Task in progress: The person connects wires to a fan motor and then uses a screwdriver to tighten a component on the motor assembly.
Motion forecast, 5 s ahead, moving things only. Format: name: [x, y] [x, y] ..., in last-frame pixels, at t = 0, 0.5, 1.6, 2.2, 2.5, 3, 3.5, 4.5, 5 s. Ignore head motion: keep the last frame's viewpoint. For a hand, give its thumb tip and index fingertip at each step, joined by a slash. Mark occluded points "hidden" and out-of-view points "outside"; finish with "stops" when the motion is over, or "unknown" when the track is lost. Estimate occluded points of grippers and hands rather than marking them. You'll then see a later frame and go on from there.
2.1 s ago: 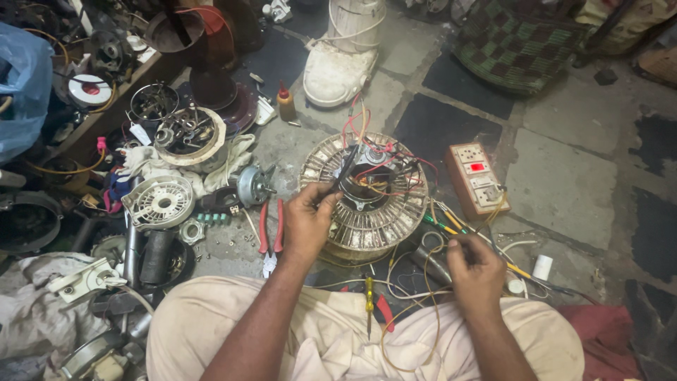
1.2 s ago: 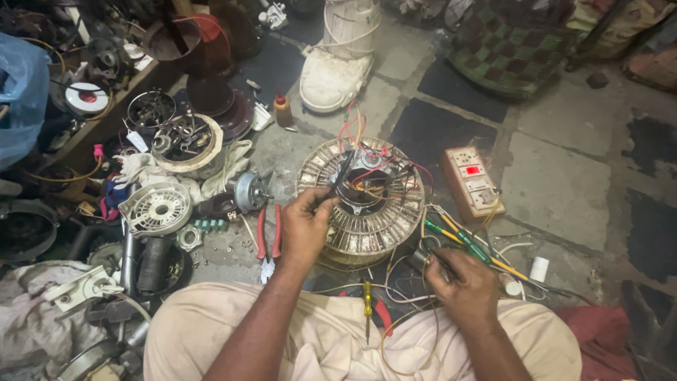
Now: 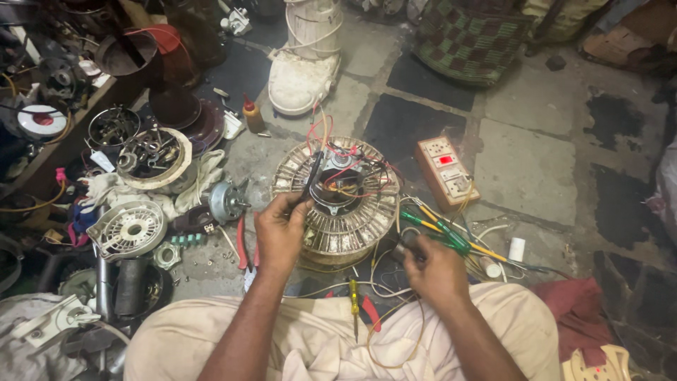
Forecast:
right hand: [406, 254]/[412, 246] [409, 255]/[413, 246] [409, 252]/[412, 244] [410, 249]/[414, 244] [415, 248]/[417, 242] [426, 232]/[426, 227] [436, 228]/[434, 222] [448, 221]/[437, 221] [448, 223]/[439, 220]

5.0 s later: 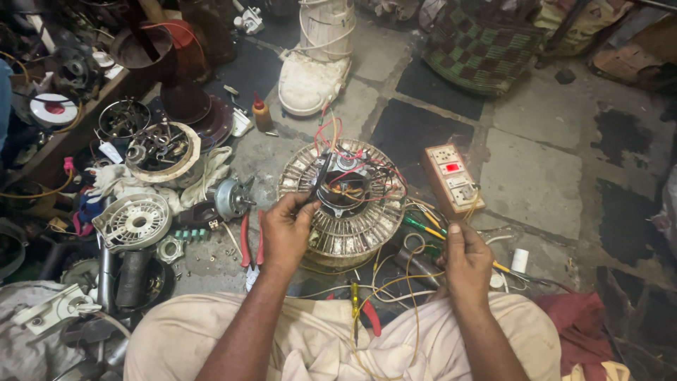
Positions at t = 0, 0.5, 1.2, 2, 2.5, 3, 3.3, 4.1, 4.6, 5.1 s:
yellow test lead with black sleeves and plug: [317, 184] [269, 200] [253, 210] [249, 207] [283, 237] [377, 328] [410, 334] [417, 327] [440, 323] [384, 302]
left hand: [316, 203]/[314, 199] [278, 211]/[286, 218] [252, 220]/[256, 222] [254, 218]/[258, 217] [292, 252]/[287, 246] [382, 317]/[379, 299] [372, 255]/[375, 222] [358, 234]/[374, 230] [311, 169]/[311, 150] [284, 205]/[280, 192]
right hand: [454, 228]/[444, 224] [415, 235]/[417, 221] [438, 191]/[444, 177] [462, 191]/[474, 190] [454, 206]/[459, 196] [415, 248]/[400, 239] [425, 270]/[409, 262] [416, 265]/[406, 255] [507, 228]/[496, 235] [477, 226]/[485, 212]

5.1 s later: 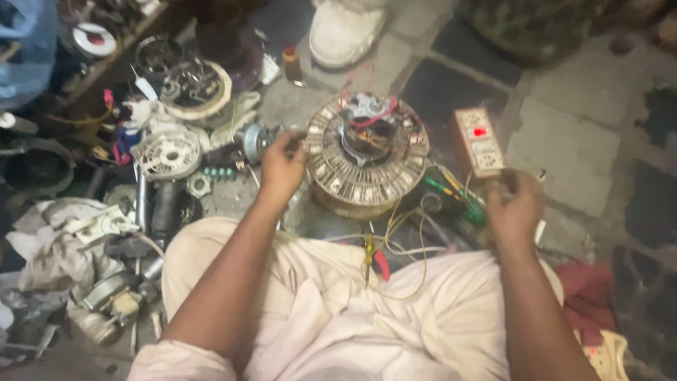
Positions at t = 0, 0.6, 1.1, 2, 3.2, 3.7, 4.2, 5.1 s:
metal fan motor with red wires: [367, 129] [367, 129] [367, 129] [367, 129] [367, 129] [364, 122] [350, 102] [369, 130]
yellow-handled screwdriver: [368, 255] [364, 235] [376, 219] [402, 187] [304, 191] stops
left hand: [307, 146]/[304, 132] [325, 159]/[324, 146] [327, 167]/[328, 153] [364, 191]/[362, 184] [324, 152]/[325, 125] [380, 157]/[335, 99] [360, 109]/[338, 95] [366, 107]/[370, 123]
right hand: [499, 187]/[510, 174] [357, 247]/[366, 231] [365, 250]/[378, 241] [439, 188]/[442, 176] [331, 341]/[299, 329] [384, 223]/[381, 201] [392, 214]/[393, 210] [403, 173]/[407, 168]

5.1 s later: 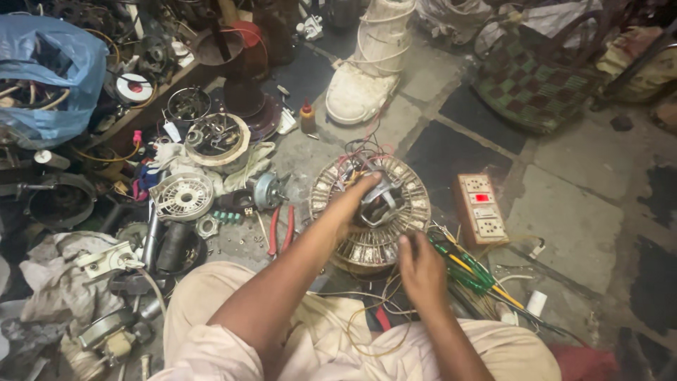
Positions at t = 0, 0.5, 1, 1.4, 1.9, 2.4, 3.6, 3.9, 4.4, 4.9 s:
metal fan motor with red wires: [377, 196] [382, 190] [381, 189] [380, 191] [376, 171] [376, 192] [379, 155] [381, 161] [388, 160] [389, 157]
left hand: [375, 176]/[378, 188] [362, 190]/[345, 181] [357, 221]/[354, 210] [370, 179]/[353, 195] [377, 190]/[352, 138] [366, 216]/[346, 175] [378, 178]/[365, 141] [370, 162]/[368, 142] [386, 150]/[385, 148] [385, 151]/[386, 151]
right hand: [407, 240]/[411, 233] [403, 220]/[407, 222] [408, 216]/[395, 235] [403, 194]/[412, 188] [395, 191]/[393, 171] [400, 227]/[405, 211] [400, 168]/[432, 153] [397, 160]/[410, 135] [395, 156]/[411, 139] [400, 155]/[412, 138]

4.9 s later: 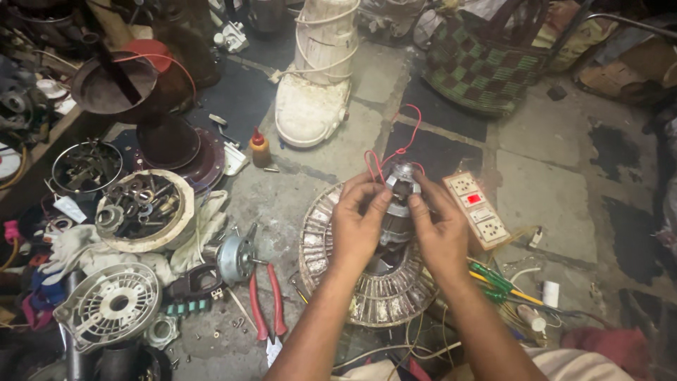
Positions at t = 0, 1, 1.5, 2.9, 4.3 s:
yellow-handled screwdriver: [300, 292] hidden hidden [467, 186] [463, 142]
left hand: [388, 194]/[386, 192] [388, 206]/[370, 197] [388, 220]/[381, 206] [383, 202]/[382, 194] [383, 204]/[381, 198]
right hand: [411, 198]/[417, 172] [438, 325]/[434, 316] [316, 355]/[306, 335] [455, 193]/[460, 183] [440, 160]/[439, 157]

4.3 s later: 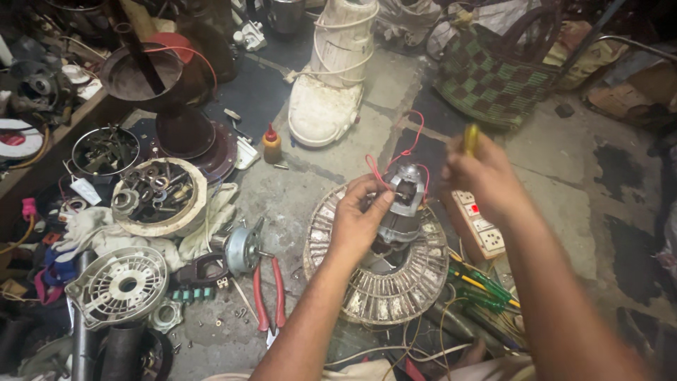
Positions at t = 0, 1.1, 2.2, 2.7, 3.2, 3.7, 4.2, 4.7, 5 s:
yellow-handled screwdriver: [469, 146] [438, 201] [439, 203] [436, 202] [445, 204] [443, 208] [428, 232] [483, 255] [517, 270]
left hand: [390, 196]/[389, 192] [389, 193]/[387, 187] [390, 196]/[389, 190] [385, 191]/[385, 186] [392, 188]/[390, 192] [380, 191]/[375, 193] [377, 189]/[373, 193] [368, 191]/[364, 190] [364, 206]/[364, 198]
right hand: [448, 156]/[446, 154] [416, 195]/[423, 188] [405, 195]/[424, 190] [404, 195]/[421, 189] [415, 197]/[433, 193] [416, 203]/[437, 200] [416, 217]/[425, 211] [461, 236]/[456, 234] [495, 249]/[487, 232]

